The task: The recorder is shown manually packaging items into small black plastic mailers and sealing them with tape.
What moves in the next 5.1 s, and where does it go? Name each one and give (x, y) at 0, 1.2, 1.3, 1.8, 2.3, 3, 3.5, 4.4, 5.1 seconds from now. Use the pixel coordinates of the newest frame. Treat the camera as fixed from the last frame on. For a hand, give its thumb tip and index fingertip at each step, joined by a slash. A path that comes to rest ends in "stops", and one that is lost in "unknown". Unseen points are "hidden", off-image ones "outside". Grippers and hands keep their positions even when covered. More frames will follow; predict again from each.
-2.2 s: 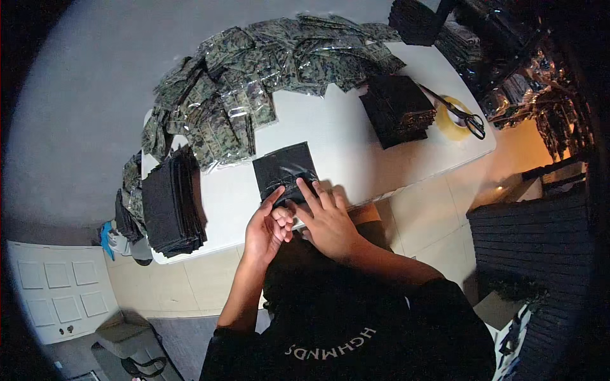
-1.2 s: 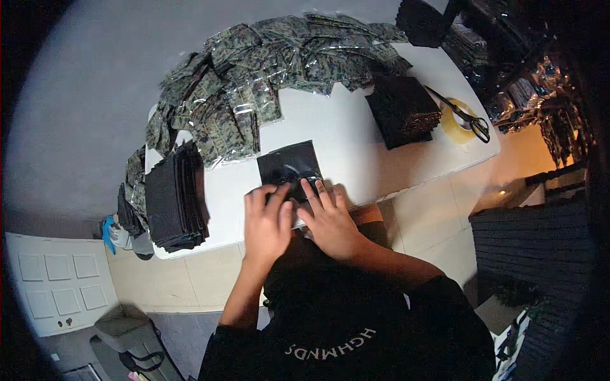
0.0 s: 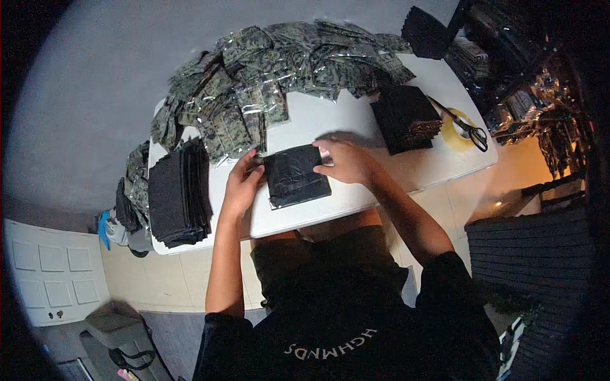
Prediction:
filled black plastic mailer: (296, 175) (297, 174) (294, 176) (297, 174) (296, 173) (299, 179) (304, 166) (400, 106) (407, 109)
left hand: (263, 166)/(257, 152) (307, 191)/(297, 164) (308, 187)/(297, 160) unknown
right hand: (316, 170)/(314, 143) (310, 185)/(307, 158) (306, 180)/(303, 151) (303, 186)/(306, 155) (300, 185)/(309, 154) (315, 159)/(324, 132) (333, 134)/(331, 140) (421, 93)/(420, 105) (418, 92)/(422, 88)

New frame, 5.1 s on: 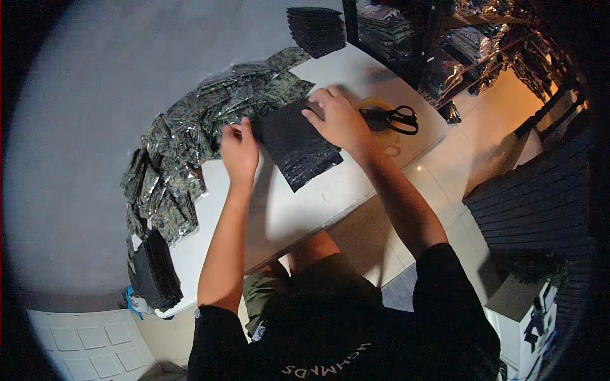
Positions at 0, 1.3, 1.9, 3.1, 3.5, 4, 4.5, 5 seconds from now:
camouflage item in clear wrap: (170, 217) (170, 217) (170, 217) (170, 217) (181, 219) (185, 210) (198, 243) (202, 251)
left hand: (245, 122)/(247, 134) (262, 133)/(273, 142) (274, 135)/(293, 134) (186, 250)/(196, 262) (187, 253)/(199, 254) (191, 251)/(192, 250) (191, 251)/(193, 251) (213, 265)/(206, 254)
right hand: (306, 109)/(314, 101) (321, 110)/(323, 105) (308, 108)/(312, 107) (201, 235)/(203, 228) (191, 213)/(204, 199) (201, 205)/(206, 192) (227, 238)/(223, 228) (227, 262)/(219, 249)

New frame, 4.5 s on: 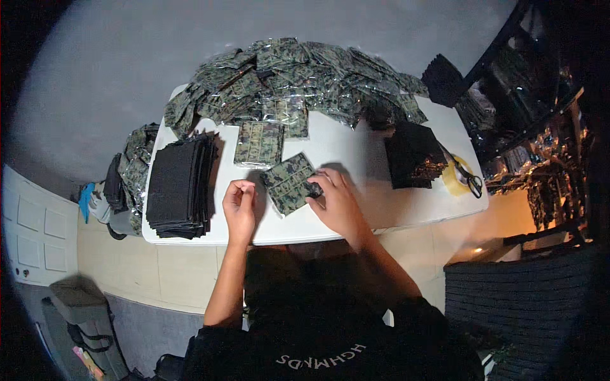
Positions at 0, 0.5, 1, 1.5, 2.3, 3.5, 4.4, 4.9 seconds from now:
camouflage item in clear wrap: (290, 183) (285, 194) (283, 194) (283, 194) (276, 201) (283, 202) (279, 200) (267, 200)
left hand: (251, 185)/(253, 187) (271, 213)/(270, 198) (293, 211)/(289, 183) (296, 212)/(288, 178) (303, 219)/(283, 187) (280, 213)/(263, 180) (286, 209)/(271, 178) (253, 223)/(253, 215)
right hand: (310, 195)/(314, 182) (294, 218)/(295, 201) (293, 210)/(292, 177) (289, 211)/(297, 180) (289, 211)/(291, 179) (280, 230)/(290, 199) (286, 215)/(295, 181) (274, 228)/(271, 203)

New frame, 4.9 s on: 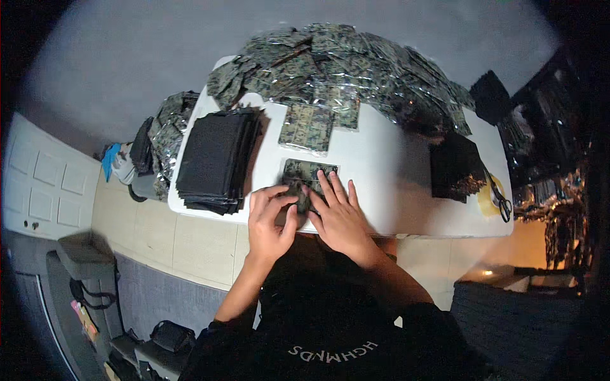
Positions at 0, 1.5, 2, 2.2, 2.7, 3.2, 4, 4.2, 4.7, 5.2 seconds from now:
flat black plastic mailer: (214, 158) (325, 147) (319, 155) (318, 155) (330, 198) (344, 180) (369, 176) stops
left hand: (291, 208)/(292, 198) (304, 167)/(304, 163) (301, 187)/(309, 177) (286, 179)/(283, 164) (305, 157)/(311, 154) (314, 159)/(315, 159) (331, 163)/(340, 169) (330, 163)/(339, 169) (342, 176)/(342, 170) (341, 183)/(344, 170)
right hand: (309, 215)/(309, 188) (350, 196)/(357, 190) (322, 192)/(340, 169) (326, 180)/(338, 157) (362, 195)/(355, 158) (393, 163)/(401, 149) (333, 188)/(357, 172) (336, 189)/(353, 176) (341, 189)/(353, 177) (343, 189)/(354, 177)

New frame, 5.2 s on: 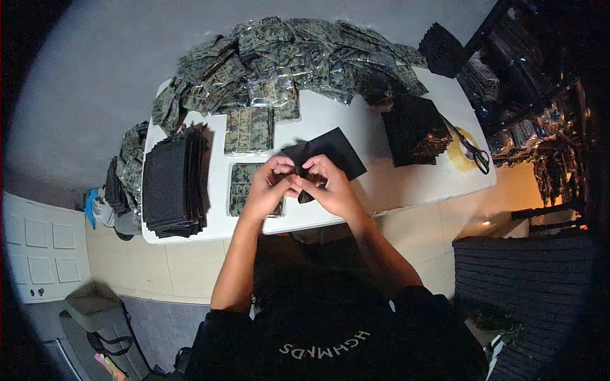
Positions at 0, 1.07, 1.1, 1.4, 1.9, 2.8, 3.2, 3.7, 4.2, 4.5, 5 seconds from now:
camouflage item in clear wrap: (253, 190) (253, 190) (253, 190) (256, 190) (257, 191) (249, 195) (252, 193) (256, 202) (260, 188) (273, 192) (279, 191)
flat black plastic mailer: (324, 160) (333, 157) (337, 157) (328, 160) (329, 161) (325, 161) stops
left hand: (293, 177)/(294, 163) (281, 179)/(279, 161) (277, 177)/(276, 160) (285, 199)/(281, 169) (272, 189)/(271, 165) (284, 192)/(286, 177) (269, 199)/(271, 174) (253, 180)/(246, 171) (249, 168)/(243, 162) (267, 175)/(269, 164) (277, 183)/(284, 173)
right hand: (297, 182)/(305, 168) (317, 165)/(323, 161) (319, 164)/(325, 160) (303, 168)/(306, 168) (302, 174)/(307, 172) stops

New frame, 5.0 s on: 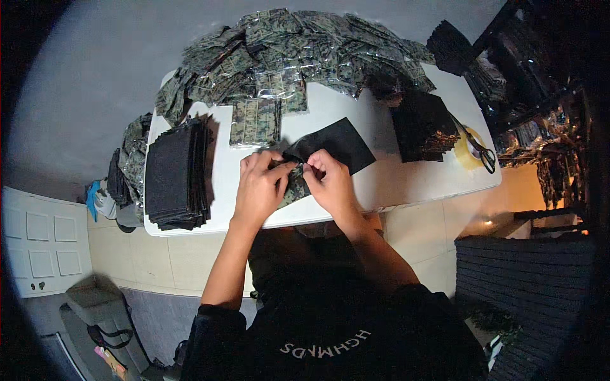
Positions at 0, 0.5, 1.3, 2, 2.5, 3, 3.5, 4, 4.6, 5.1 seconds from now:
camouflage item in clear wrap: (285, 184) (278, 185) (282, 180) (284, 175) (284, 175) (284, 175) (280, 172) (284, 170) (279, 166) (275, 166)
flat black plastic mailer: (331, 152) (331, 153) (316, 138) (314, 137) (323, 139) (322, 137) (316, 139) (312, 132) (306, 130) (299, 128)
left hand: (283, 175)/(291, 165) (280, 163)/(270, 143) (266, 163)/(268, 164) (268, 173)/(269, 157) (272, 167)/(273, 153) (284, 181)/(278, 155) (264, 160)/(270, 153) (269, 165)/(278, 161) (260, 160)/(273, 151) (264, 161)/(282, 156)
right hand: (305, 166)/(312, 164) (300, 171)/(304, 168) (300, 175)/(303, 173) (306, 174)/(311, 172) (286, 163)/(296, 152) (291, 153)/(293, 148) (286, 157)/(288, 152) (288, 150)/(288, 147) (289, 148)/(288, 143) (302, 168)/(306, 161)

